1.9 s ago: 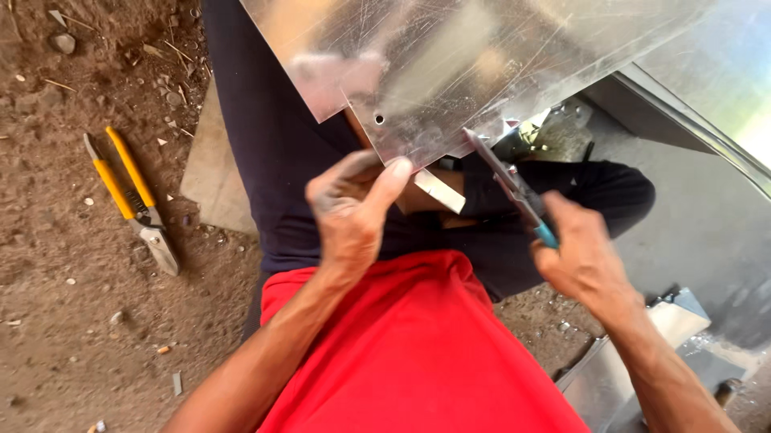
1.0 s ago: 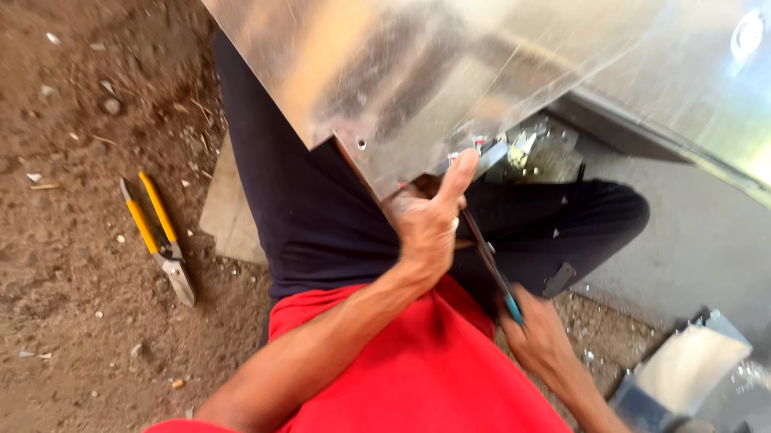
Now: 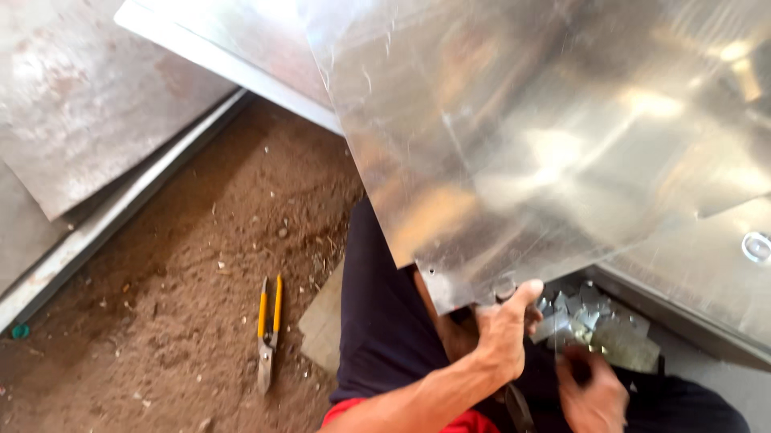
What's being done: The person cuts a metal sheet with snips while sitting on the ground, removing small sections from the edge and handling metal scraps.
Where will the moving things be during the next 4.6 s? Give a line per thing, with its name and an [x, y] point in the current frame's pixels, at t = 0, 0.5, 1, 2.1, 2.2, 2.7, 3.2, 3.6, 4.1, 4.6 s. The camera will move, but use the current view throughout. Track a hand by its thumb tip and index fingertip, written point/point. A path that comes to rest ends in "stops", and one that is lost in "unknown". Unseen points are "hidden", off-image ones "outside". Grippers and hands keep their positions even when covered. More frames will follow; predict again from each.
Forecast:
large shiny metal sheet: [530, 126] [556, 109] [546, 129] [659, 188] [690, 201] outside [689, 269] [570, 197] [611, 211] [575, 245]
small notched metal marking template: outside outside outside outside outside hidden hidden hidden outside [708, 414]
left hand: [537, 282]/[530, 291] [509, 287]/[487, 261] [494, 292]/[502, 292] [533, 225]/[577, 220] [517, 122]/[528, 121] [663, 87]/[635, 99] [567, 229]/[550, 247] [443, 213]/[440, 229] [579, 338]/[585, 313] [582, 366]/[664, 381]
right hand: [558, 357]/[568, 348] [546, 349]/[548, 341] [543, 294]/[535, 286] [473, 269]/[461, 264] [467, 228]/[454, 229] outside outside outside outside outside/[728, 421]

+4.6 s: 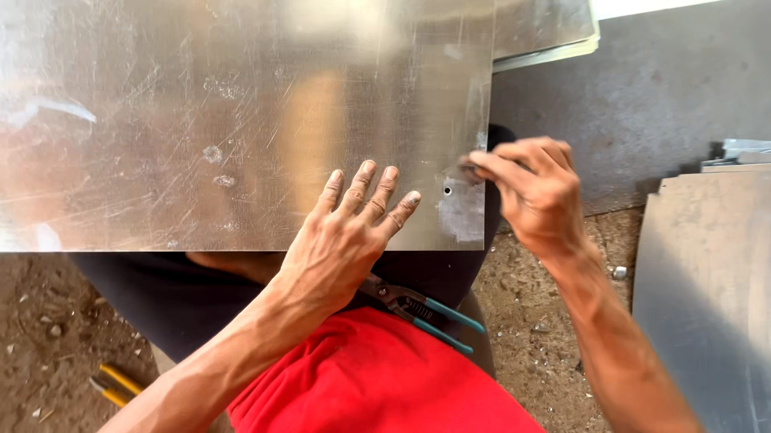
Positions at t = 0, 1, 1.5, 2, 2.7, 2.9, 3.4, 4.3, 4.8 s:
large shiny metal sheet: [253, 126] [253, 126] [253, 126] [253, 126] [253, 126] [253, 126] [264, 163] [129, 269] [203, 230]
teal-handled snips: [412, 307] [412, 307] [412, 307] [412, 307] [412, 307] [412, 307] [416, 304] [327, 297] [361, 281]
small notched metal marking template: [471, 168] [506, 246] [480, 235] [527, 226] [506, 242] [503, 245] [488, 240] [463, 231] [463, 231]
left hand: [369, 237]/[417, 189] [369, 207]/[425, 165] [367, 218]/[423, 164] [369, 206]/[424, 159] [376, 220]/[430, 166] [362, 230]/[426, 173] [369, 216]/[383, 212] [213, 337]/[226, 314] [209, 317]/[222, 309]
right hand: [488, 173]/[480, 163] [497, 249]/[504, 243] [455, 221]/[461, 216] [529, 230]/[509, 207] [454, 235]/[460, 230] [492, 227]/[503, 221] [445, 330]/[452, 312] [392, 336]/[372, 314] [417, 305]/[417, 300]

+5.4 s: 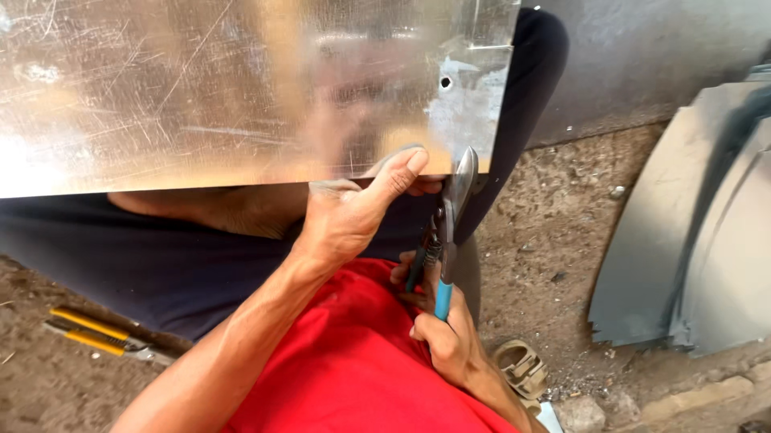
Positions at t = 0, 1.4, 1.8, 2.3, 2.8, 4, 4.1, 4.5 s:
large shiny metal sheet: [259, 90] [223, 51] [170, 45] [183, 31] [138, 47] [348, 51] [334, 54] [238, 89]
teal-handled snips: [446, 235] [440, 201] [457, 214] [429, 237] [445, 240] [539, 202] [536, 197] [492, 260]
left hand: [415, 159]/[391, 100] [402, 191]/[406, 177] [387, 213]/[397, 200] [410, 153]/[405, 126] [405, 146]/[398, 126] [511, 158]/[512, 140] [512, 149]/[524, 137] [486, 163]/[493, 141]
right hand: [423, 329]/[404, 262] [408, 263]/[398, 250] [458, 232]/[440, 234] [418, 284]/[416, 272] [436, 285]/[430, 273] [477, 277]/[464, 254] [470, 273]/[458, 254] [444, 329]/[426, 302]

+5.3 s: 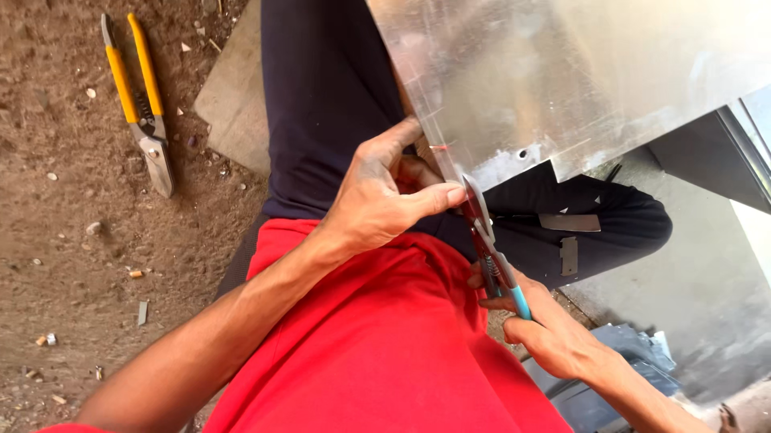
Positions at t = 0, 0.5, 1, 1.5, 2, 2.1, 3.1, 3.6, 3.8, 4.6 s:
large shiny metal sheet: [554, 72] [559, 75] [570, 65] [545, 60] [668, 101] [673, 106] [626, 81] [618, 78] [627, 82] [657, 94]
teal-handled snips: [492, 253] [500, 258] [499, 247] [523, 291] [582, 290] [583, 292] [565, 284] [573, 277] [592, 270] [587, 293]
left hand: [461, 196]/[460, 129] [462, 209]/[463, 132] [458, 212]/[479, 153] [464, 164]/[468, 153] [659, 250]/[666, 246] [664, 252]/[671, 247] [634, 214]/[622, 208] [640, 231]/[632, 217] [644, 235]/[634, 224] [665, 220]/[678, 163]
right hand: [514, 331]/[476, 256] [510, 312]/[505, 305] [510, 304]/[510, 292] [504, 327]/[497, 316] [539, 327]/[537, 293] [542, 327]/[541, 295] [549, 338]/[535, 312] [519, 320]/[524, 277] [536, 303]/[536, 271] [583, 348]/[573, 340]

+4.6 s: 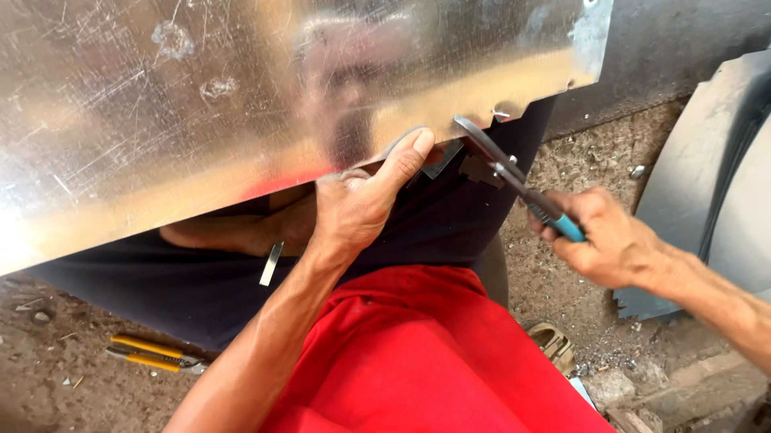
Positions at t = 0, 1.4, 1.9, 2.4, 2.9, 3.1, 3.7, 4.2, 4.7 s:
large shiny metal sheet: [265, 99] [219, 84] [206, 80] [168, 77] [133, 142] [137, 125] [129, 132] [163, 111] [145, 127]
teal-handled snips: [518, 184] [461, 239] [464, 241] [467, 238] [423, 258] [400, 252] [379, 207] [411, 181] [483, 122]
left hand: [424, 141]/[382, 77] [494, 150]/[464, 145] [493, 145]/[483, 129] [348, 193]/[335, 151] [216, 199]/[250, 183] [195, 202]/[229, 183] [186, 195]/[194, 149] [376, 125]/[377, 99] [379, 72]/[399, 62]
right hand: [557, 242]/[549, 236] [471, 296]/[468, 288] [472, 296]/[469, 290] [471, 284]/[469, 271] [453, 301]/[447, 292] [442, 318]/[416, 272] [441, 251]/[442, 239] [384, 284]/[372, 248] [533, 198]/[535, 187]

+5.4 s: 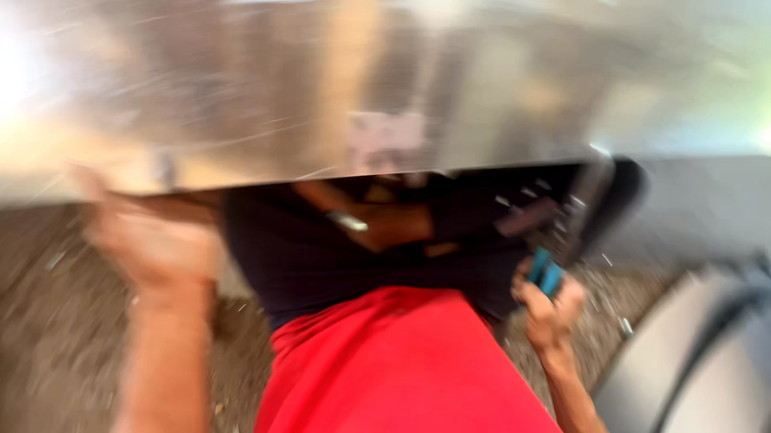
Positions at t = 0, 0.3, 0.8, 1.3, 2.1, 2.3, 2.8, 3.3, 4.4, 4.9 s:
large shiny metal sheet: [373, 84] [251, 115] [226, 195] [223, 201] [252, 196] [250, 184] [253, 175] [238, 165] [369, 102] [373, 110]
teal-handled snips: [566, 229] [509, 248] [393, 272] [394, 242] [445, 237] [477, 230] [491, 296] [484, 295] stops
small notched metal marking template: [526, 246] [526, 246] [526, 246] [526, 246] [526, 246] [526, 246] [526, 246] [509, 221] hidden [554, 170]
left hand: [92, 190]/[148, 161] [125, 220]/[154, 209] [276, 244]/[291, 225] [266, 247]/[283, 225] [422, 219]/[429, 191] [414, 210]/[423, 184] [443, 193]/[446, 159] [210, 267]/[221, 255] [437, 215]/[441, 227] [439, 221]/[441, 246]
right hand: [526, 285]/[521, 272] [489, 299]/[479, 287] [441, 321]/[412, 297] [441, 276]/[439, 267] [425, 307]/[426, 291] [481, 293]/[486, 275] [516, 343]/[530, 326] [483, 223]/[488, 209] [501, 307]/[490, 308] [567, 174]/[570, 167]

